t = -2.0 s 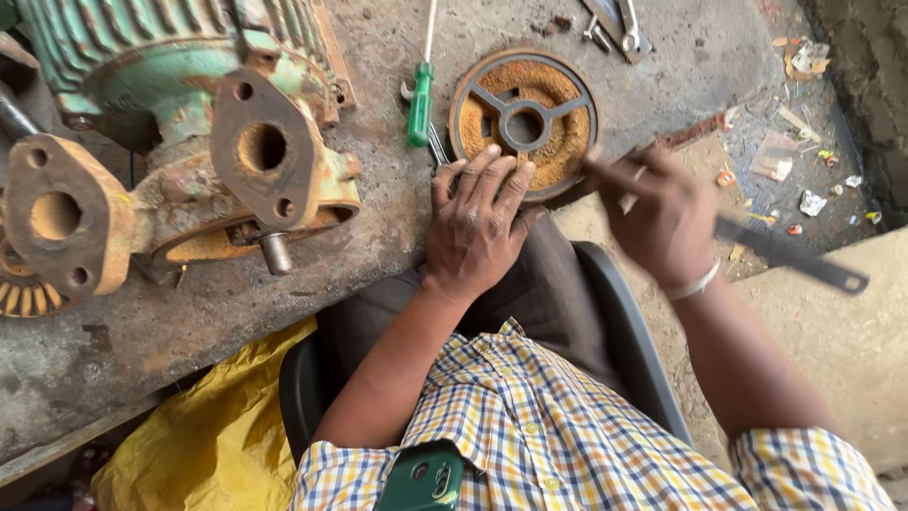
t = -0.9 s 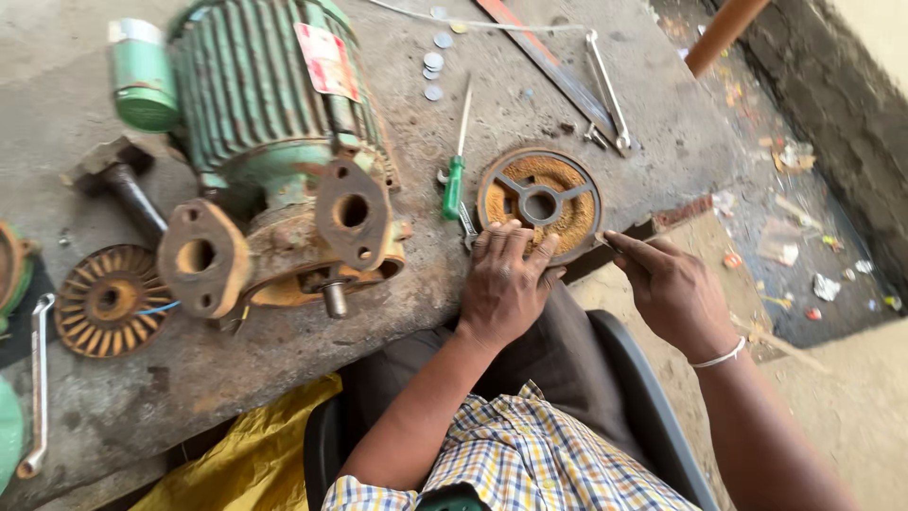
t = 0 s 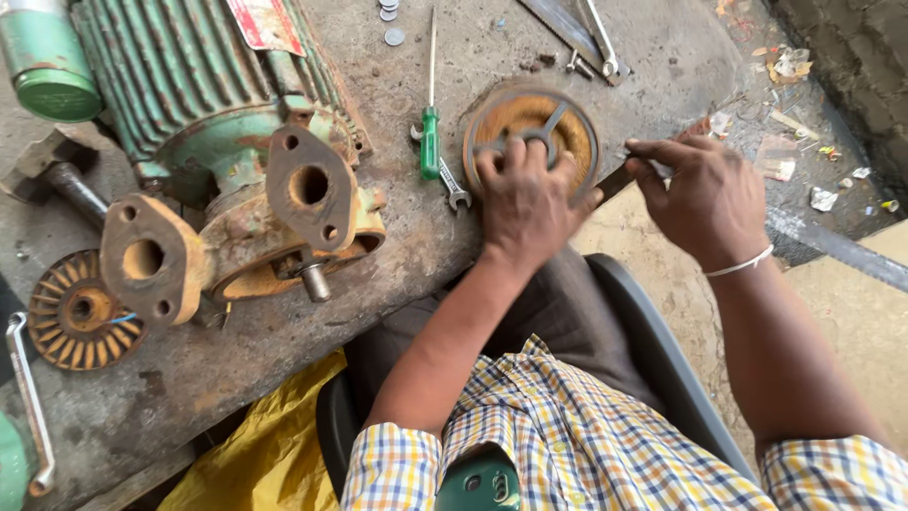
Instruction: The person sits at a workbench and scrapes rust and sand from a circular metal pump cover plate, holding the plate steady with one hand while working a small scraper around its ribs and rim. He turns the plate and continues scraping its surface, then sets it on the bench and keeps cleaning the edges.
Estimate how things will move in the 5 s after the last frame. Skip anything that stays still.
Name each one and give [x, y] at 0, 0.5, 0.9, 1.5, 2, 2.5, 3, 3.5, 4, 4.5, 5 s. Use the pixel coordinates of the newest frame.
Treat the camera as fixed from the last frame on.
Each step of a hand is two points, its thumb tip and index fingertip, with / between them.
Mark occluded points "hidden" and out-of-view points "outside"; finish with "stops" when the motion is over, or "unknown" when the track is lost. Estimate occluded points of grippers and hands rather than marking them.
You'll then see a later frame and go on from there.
left hand: [598, 199]/[562, 159] [607, 202]/[570, 164] [605, 205]/[569, 166] [601, 207]/[564, 167] [598, 210]/[565, 168] [600, 210]/[567, 166] [601, 208]/[568, 162] [605, 202]/[569, 157] [603, 203]/[571, 159] [585, 218]/[565, 167] [601, 202]/[560, 158]
right hand: [631, 166]/[632, 149] [609, 171]/[612, 158] [610, 183]/[613, 171] [610, 175]/[614, 166] [609, 166]/[612, 156] [610, 162]/[616, 154] [610, 156]/[612, 145] [613, 145]/[620, 145] [601, 149]/[601, 137] [617, 182]/[618, 168] [617, 172]/[618, 161]

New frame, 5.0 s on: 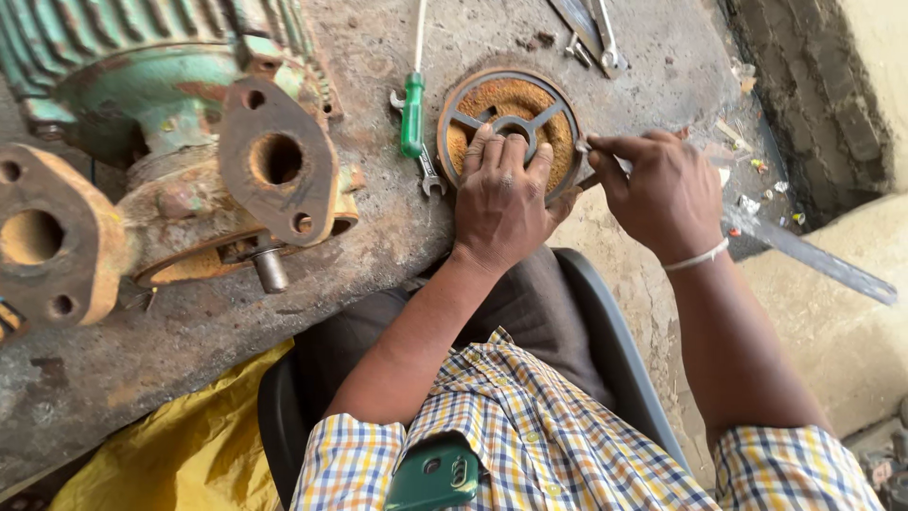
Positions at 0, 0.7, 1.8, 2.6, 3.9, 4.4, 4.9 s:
long grey hacksaw blade scraper: [741, 220] [746, 214] [757, 185] [760, 183] [754, 166] [755, 170] [751, 185]
right hand: [597, 163]/[597, 152] [591, 149]/[595, 138] [590, 135]/[596, 126] [590, 128]/[595, 116] [588, 119]/[592, 109] [589, 115]/[590, 106] [586, 126]/[590, 114]

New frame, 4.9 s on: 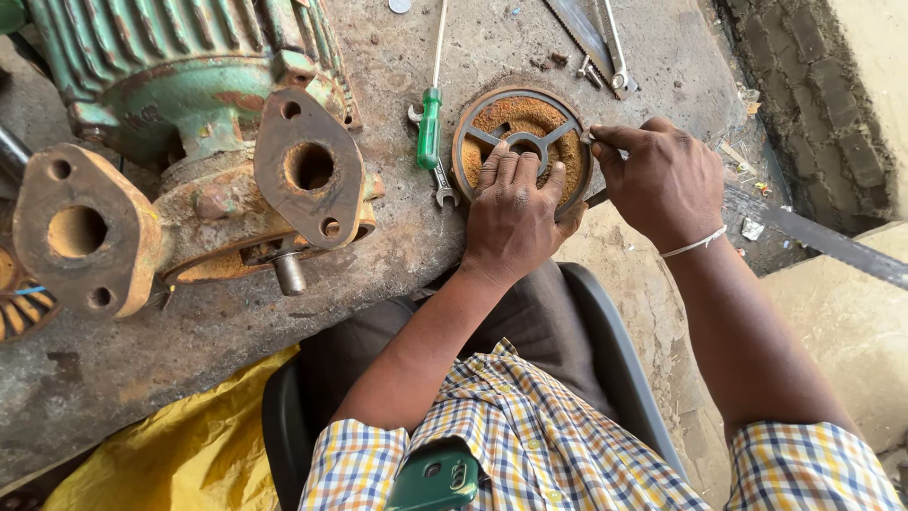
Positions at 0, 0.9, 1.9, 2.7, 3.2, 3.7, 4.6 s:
long grey hacksaw blade scraper: [755, 207] [758, 189] [724, 230] [749, 242] [749, 240] [753, 250] [759, 269]
left hand: [583, 205]/[557, 161] [583, 204]/[555, 160] [562, 220]/[545, 175] [568, 225]/[554, 178] [563, 225]/[547, 183] [561, 223]/[545, 182] [579, 221]/[549, 172]
right hand: [595, 146]/[599, 134] [592, 134]/[597, 123] [604, 179]/[600, 155] [601, 185]/[604, 174] [597, 185]/[598, 178] outside [606, 202]/[611, 187]

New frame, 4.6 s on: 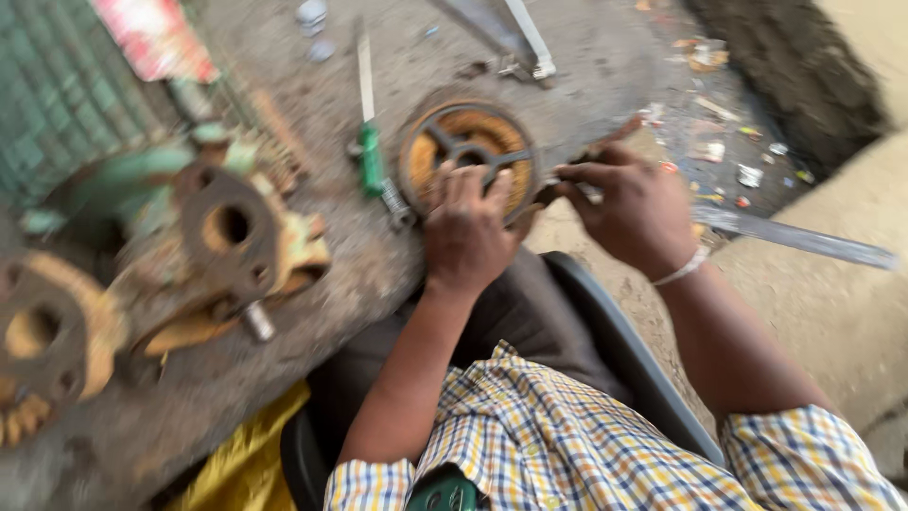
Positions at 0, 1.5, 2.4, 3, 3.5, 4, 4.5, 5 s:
long grey hacksaw blade scraper: [721, 219] [714, 197] [715, 173] [713, 170] [712, 163] [710, 162] [708, 152] [695, 162]
right hand: [561, 187]/[564, 171] [553, 165]/[557, 154] [547, 149]/[554, 141] [559, 152]/[564, 145] [543, 148]/[553, 139] [544, 146]/[550, 133] [542, 142]/[546, 130] [535, 145]/[535, 140]

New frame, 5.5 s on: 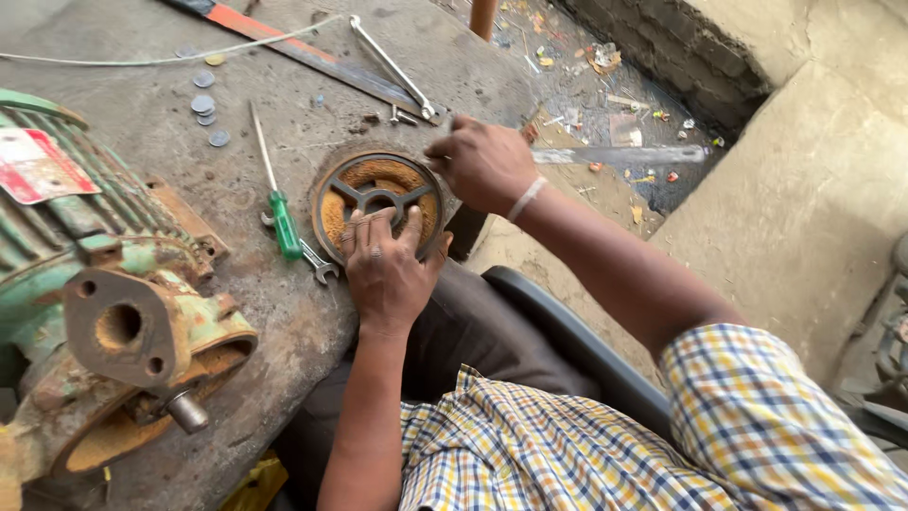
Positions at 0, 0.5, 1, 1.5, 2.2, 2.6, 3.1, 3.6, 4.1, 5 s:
long grey hacksaw blade scraper: [570, 155] [603, 178] [594, 177] [587, 159] [588, 142] [620, 167] [583, 193] [609, 178] [589, 169] [587, 151]
right hand: [432, 162]/[434, 154] [465, 184]/[466, 171] [447, 191]/[454, 177] [448, 178]/[454, 167] [446, 167]/[452, 158] [470, 180]/[468, 166] [449, 205]/[448, 192] [457, 192]/[456, 181] [446, 188]/[453, 176] [454, 172]/[460, 165]

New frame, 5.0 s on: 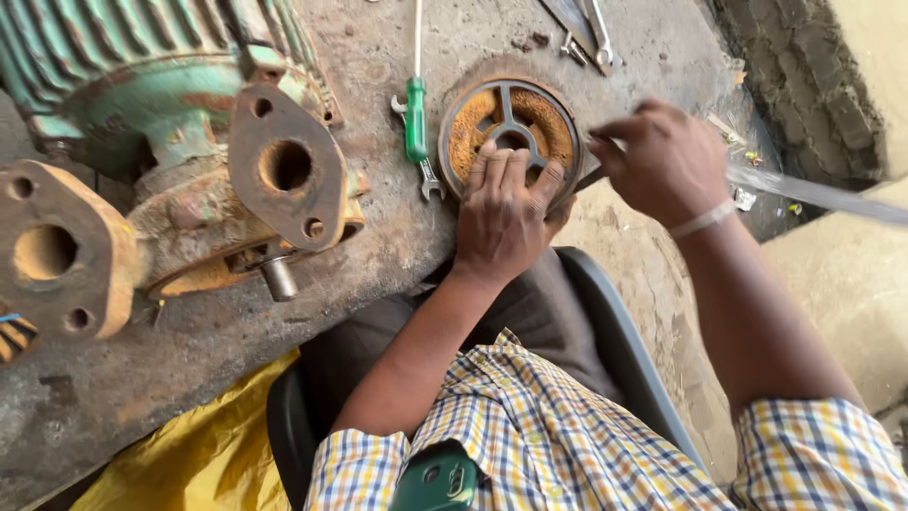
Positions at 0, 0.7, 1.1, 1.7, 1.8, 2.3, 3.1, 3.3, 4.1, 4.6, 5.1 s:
long grey hacksaw blade scraper: [755, 177] [758, 184] [752, 167] [757, 169] [747, 163] [751, 153] [750, 172] [747, 167] [746, 161] [744, 159] [772, 149]
right hand: [595, 139]/[601, 133] [584, 143]/[591, 133] [580, 133]/[587, 123] [581, 126]/[588, 115] [580, 128]/[587, 117] [582, 121]/[589, 112] [579, 127]/[584, 119] [581, 124]/[585, 112] [579, 119]/[582, 108] [574, 120]/[581, 107] [570, 121]/[572, 108]

